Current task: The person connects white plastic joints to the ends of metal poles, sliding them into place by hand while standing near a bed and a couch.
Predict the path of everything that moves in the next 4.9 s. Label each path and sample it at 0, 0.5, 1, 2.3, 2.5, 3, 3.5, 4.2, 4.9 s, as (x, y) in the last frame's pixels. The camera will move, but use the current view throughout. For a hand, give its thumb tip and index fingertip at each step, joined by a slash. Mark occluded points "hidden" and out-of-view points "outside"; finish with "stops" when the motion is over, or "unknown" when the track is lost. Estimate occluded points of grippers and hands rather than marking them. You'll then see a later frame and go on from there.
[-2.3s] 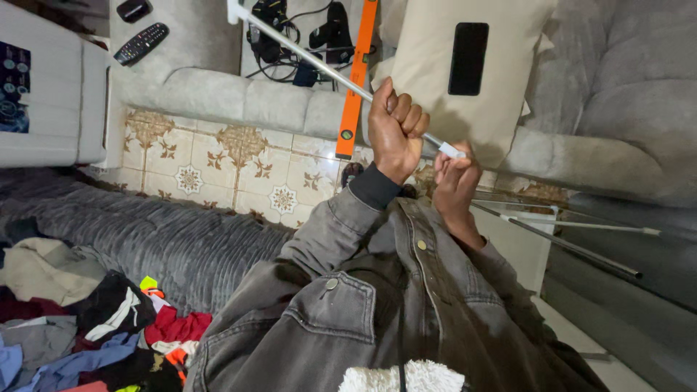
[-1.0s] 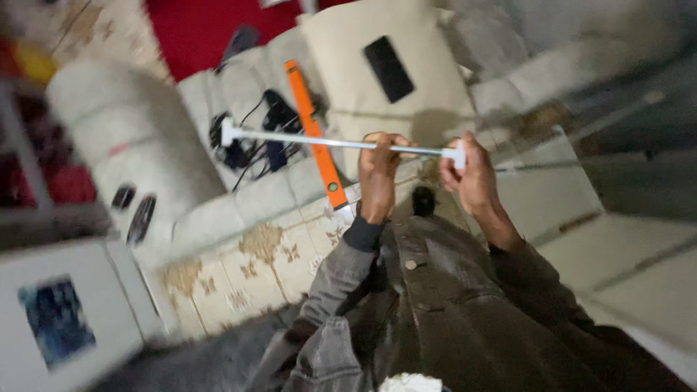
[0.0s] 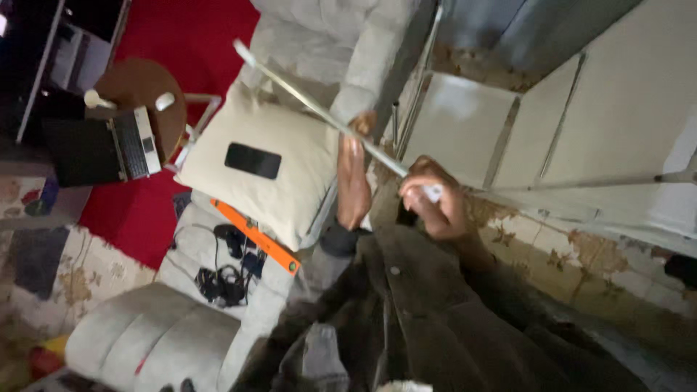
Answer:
metal pole with white plastic end joints: (335, 122) (439, 67) (478, 22) (496, 103) (505, 99) (519, 103) (534, 87) (509, 88) (508, 82)
left hand: (353, 139)/(362, 118) (429, 99)/(436, 75) (468, 111)/(478, 99) (473, 201)/(493, 217) (501, 183)/(503, 208) (532, 177)/(530, 197) (543, 148)/(529, 164) (520, 150)/(513, 162) (517, 150)/(509, 160)
right hand: (412, 188)/(404, 189) (491, 152)/(476, 149) (520, 95)/(510, 91) (514, 250)/(510, 228) (519, 244)/(519, 223) (517, 227)/(527, 206) (514, 232)/(515, 189) (514, 214)/(500, 184) (517, 208)/(502, 181)

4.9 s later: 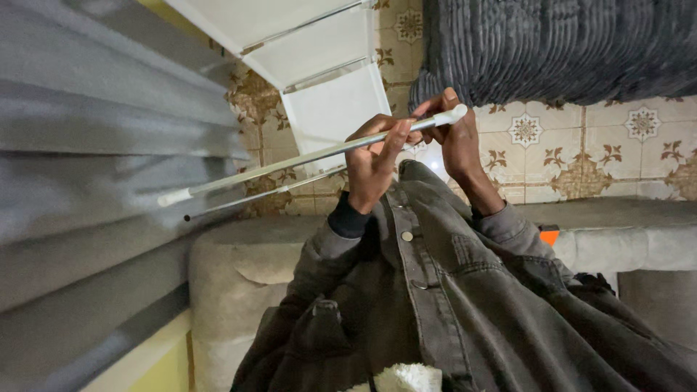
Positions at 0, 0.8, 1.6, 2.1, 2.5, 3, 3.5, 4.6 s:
metal pole with white plastic end joints: (316, 155) (315, 157) (315, 155) (325, 157) (315, 161) (314, 163) (314, 163) (361, 146)
left hand: (403, 127)/(409, 126) (410, 128)/(415, 123) (402, 128)/(408, 121) (361, 166)/(373, 150) (280, 195)/(295, 177) (231, 259)/(248, 242) (178, 236)/(141, 241) (242, 197)/(235, 189)
right hand: (452, 92)/(419, 116) (478, 97)/(443, 122) (465, 92)/(447, 117) (425, 137)/(430, 116) (323, 204)/(325, 210) (291, 220)/(294, 235) (275, 220)/(268, 210) (253, 130)/(255, 129)

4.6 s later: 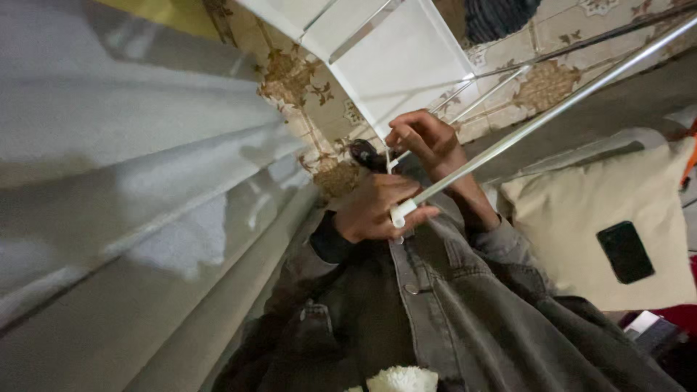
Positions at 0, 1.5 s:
metal pole with white plastic end joints: (566, 103) (478, 197)
left hand: (434, 217)/(414, 209) (380, 291)/(406, 253)
right hand: (400, 131)/(395, 128) (393, 279)/(393, 241)

